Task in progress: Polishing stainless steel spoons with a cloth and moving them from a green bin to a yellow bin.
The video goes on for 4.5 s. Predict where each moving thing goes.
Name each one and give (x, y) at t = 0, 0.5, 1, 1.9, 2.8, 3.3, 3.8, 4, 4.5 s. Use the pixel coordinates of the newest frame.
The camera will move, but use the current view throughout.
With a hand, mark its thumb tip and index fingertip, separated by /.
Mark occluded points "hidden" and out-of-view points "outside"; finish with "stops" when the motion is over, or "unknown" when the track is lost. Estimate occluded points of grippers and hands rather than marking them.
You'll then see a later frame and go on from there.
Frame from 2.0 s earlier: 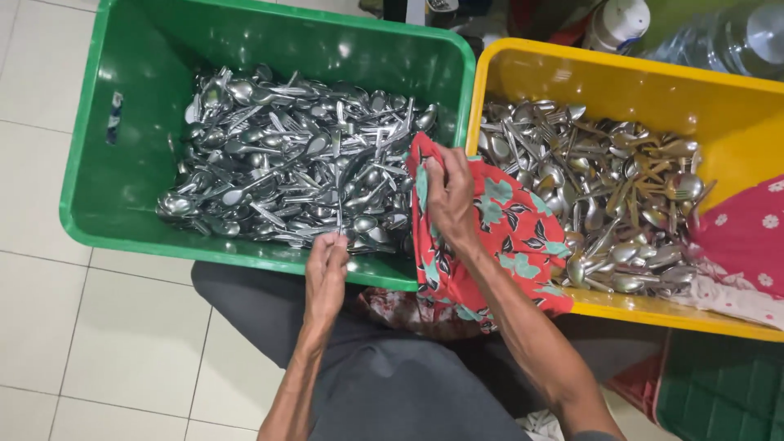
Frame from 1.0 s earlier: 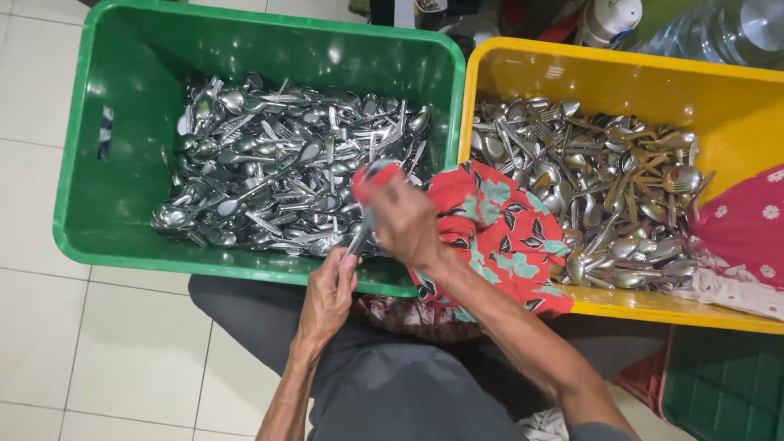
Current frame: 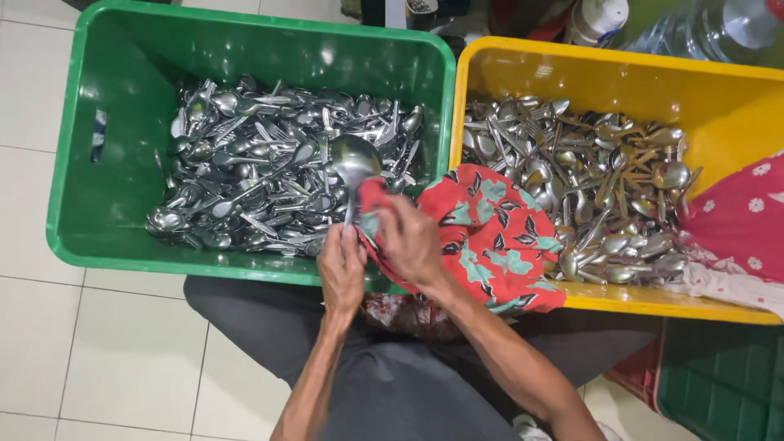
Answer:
red floral cloth: (480, 239) (623, 303) (468, 256) (442, 267) (439, 267) (439, 246) (457, 246) stops
large steel serving spoon: (353, 190) (356, 183) (383, 177) (393, 227) (399, 193) (397, 223) (404, 236) (409, 243) (452, 289)
left hand: (345, 231)/(360, 237) (346, 231)/(367, 234) (364, 224)/(389, 230) (395, 218)/(393, 238) (372, 235)/(365, 229) (370, 249)/(377, 230) (396, 237)/(399, 231) (397, 234)/(402, 227) (409, 229)/(401, 219)
right hand: (383, 211)/(377, 201) (574, 256)/(556, 219) (410, 179)/(408, 168) (388, 179)/(395, 178) (415, 236)/(414, 232) (435, 257)/(429, 259) (430, 272)/(439, 291) (449, 281)/(456, 313) (495, 322)/(495, 344)

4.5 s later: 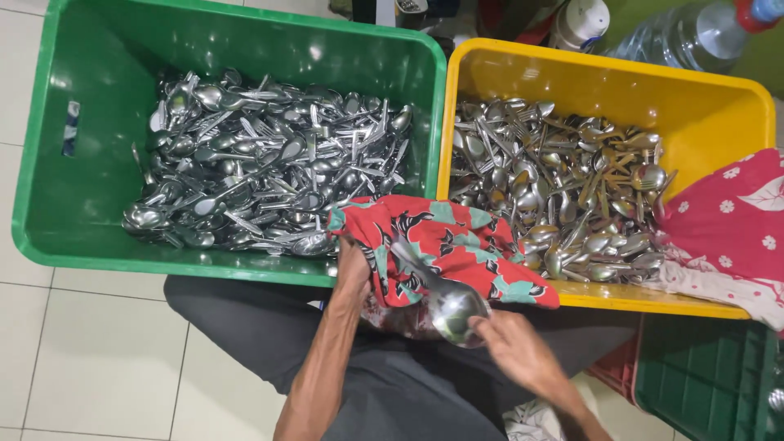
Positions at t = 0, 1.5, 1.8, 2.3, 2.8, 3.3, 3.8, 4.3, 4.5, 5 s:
red floral cloth: (439, 249) (428, 273) (414, 284) (490, 253) (438, 247) (438, 247) (433, 250) (446, 248) (437, 250) (452, 252)
large steel serving spoon: (439, 292) (310, 210) (327, 224) (353, 219) (350, 246) (351, 234) (329, 225) (346, 242) (357, 242) (365, 235)
left hand: (395, 231)/(388, 221) (324, 242)/(320, 257) (331, 265)/(330, 264) (340, 256)/(341, 235) (338, 256)/(349, 239) (343, 256)/(348, 234) (336, 255)/(339, 246) (348, 273)/(358, 260) (350, 273)/(359, 259) (341, 217)/(326, 198)
right hand: (481, 324)/(480, 346) (350, 291)/(352, 240) (395, 269)/(405, 273) (560, 169)/(534, 164) (349, 208)/(357, 199) (357, 183)/(366, 184) (389, 191)/(394, 194) (349, 202)/(351, 200) (351, 176)/(358, 182) (367, 174)/(370, 170)

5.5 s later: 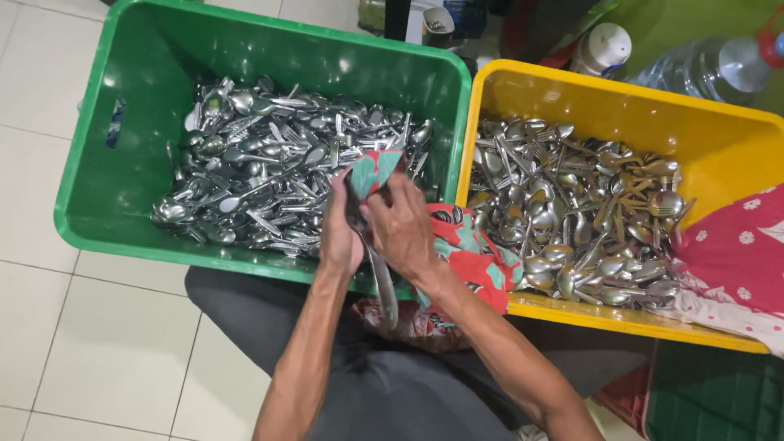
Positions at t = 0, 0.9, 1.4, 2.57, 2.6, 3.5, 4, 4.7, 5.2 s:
red floral cloth: (462, 247) (466, 260) (459, 266) (460, 261) (460, 259) (562, 252) (578, 349) (468, 241) (459, 248)
large steel serving spoon: (371, 251) (361, 183) (350, 188) (349, 210) (355, 205) (423, 303) (585, 214) stops
left hand: (336, 178)/(359, 163) (345, 133)/(365, 134) (372, 187)/(381, 196) (362, 234)/(369, 233) (376, 228)/(383, 222) (455, 291)/(472, 289) (599, 354)/(598, 345) (427, 309)/(421, 294) (285, 200)/(285, 197)
right hand: (366, 199)/(373, 195) (368, 231)/(385, 213) (411, 245)/(408, 233) (393, 191)/(394, 197) (389, 195)/(390, 197) (654, 212)/(677, 177) (574, 328)/(535, 336) (452, 138)/(447, 129) (433, 147)/(429, 163)

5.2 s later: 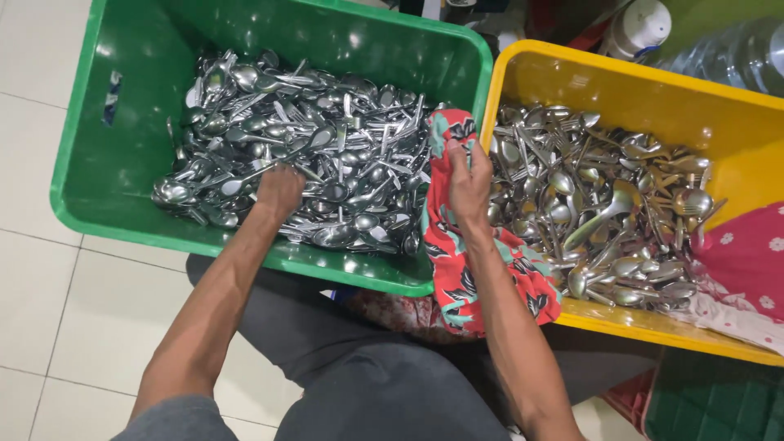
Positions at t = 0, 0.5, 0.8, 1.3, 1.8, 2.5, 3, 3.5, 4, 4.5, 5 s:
red floral cloth: (472, 251) (476, 258) (471, 258) (475, 261) (487, 268) (487, 266) (484, 266) (486, 267) (483, 268) stops
small steel spoon: hidden hidden hidden (264, 170) (360, 196) (375, 203) (375, 190) (371, 197) (353, 207) (374, 150) (386, 141)
left hand: (291, 185)/(291, 182) (295, 193)/(293, 195) (295, 199)/(285, 182) (279, 177)/(278, 182) (344, 214)/(354, 227) (366, 219)/(371, 234) (364, 212)/(370, 227) (362, 219)/(363, 234) (326, 220)/(319, 238) (405, 240)/(390, 217) (407, 212)/(397, 217)
right hand: (450, 143)/(445, 159) (444, 151)/(447, 155) (444, 156)/(439, 130) (437, 151)/(434, 145) (398, 179)/(397, 169) (390, 178)/(396, 178) (373, 197)/(383, 192) (376, 189)/(382, 188) (383, 184)/(387, 168) (402, 174)/(402, 162) (407, 165)/(412, 162)

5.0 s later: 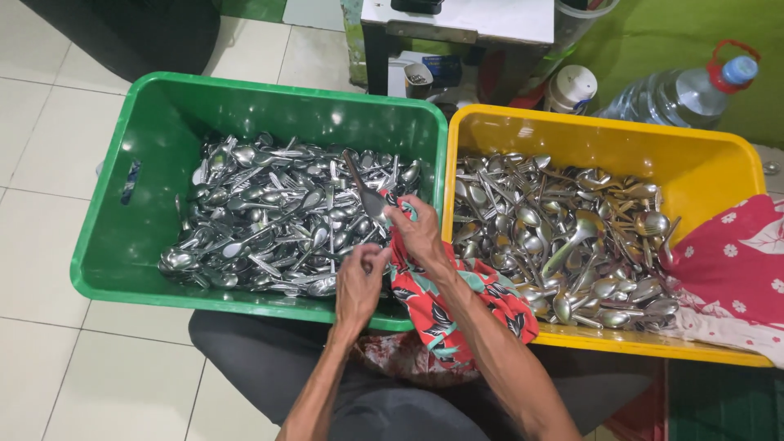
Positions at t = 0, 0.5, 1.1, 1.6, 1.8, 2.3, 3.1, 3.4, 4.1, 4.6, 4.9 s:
small steel spoon: (364, 191) (356, 196) (371, 209) (363, 225) (361, 228) (358, 235) (369, 243) (367, 237) (341, 240) stops
left hand: (387, 248)/(380, 256) (366, 217)/(375, 236) (349, 234)/(356, 251) (345, 254)/(350, 273) (345, 257)/(345, 275) (336, 265)/(337, 283) (349, 270)/(349, 289) (369, 270)/(357, 255) (338, 248)/(343, 244) (322, 252)/(327, 247) (319, 256)/(326, 254)
right hand: (384, 209)/(389, 207) (376, 215)/(381, 213) (368, 222)/(367, 219) (383, 207)/(385, 201) (381, 209)/(383, 200) (391, 193)/(390, 193) (374, 212)/(390, 203) (375, 207)/(390, 201) (355, 237)/(350, 227) (365, 221)/(359, 211) (364, 222)/(360, 213)

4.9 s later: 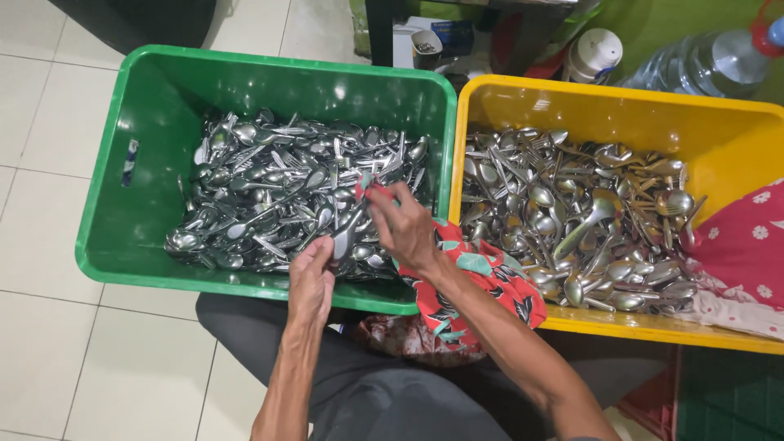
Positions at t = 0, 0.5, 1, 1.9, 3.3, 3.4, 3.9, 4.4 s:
small steel spoon: (353, 224) (334, 223) (362, 167) (360, 215) (377, 226) (372, 228) (352, 226) (353, 224)
left hand: (326, 241)/(334, 238) (301, 220)/(317, 216) (410, 245)/(394, 257) (351, 224)/(364, 243) (383, 245)/(354, 217) (350, 212)/(343, 192) (322, 190)/(361, 190) (346, 188)/(370, 189)
right hand: (371, 206)/(367, 196) (374, 214)/(378, 216) (388, 183)/(405, 180) (375, 195)/(369, 186) (378, 216)/(381, 218) (371, 223)/(375, 227) (363, 226)/(363, 221) (364, 232)/(359, 227)

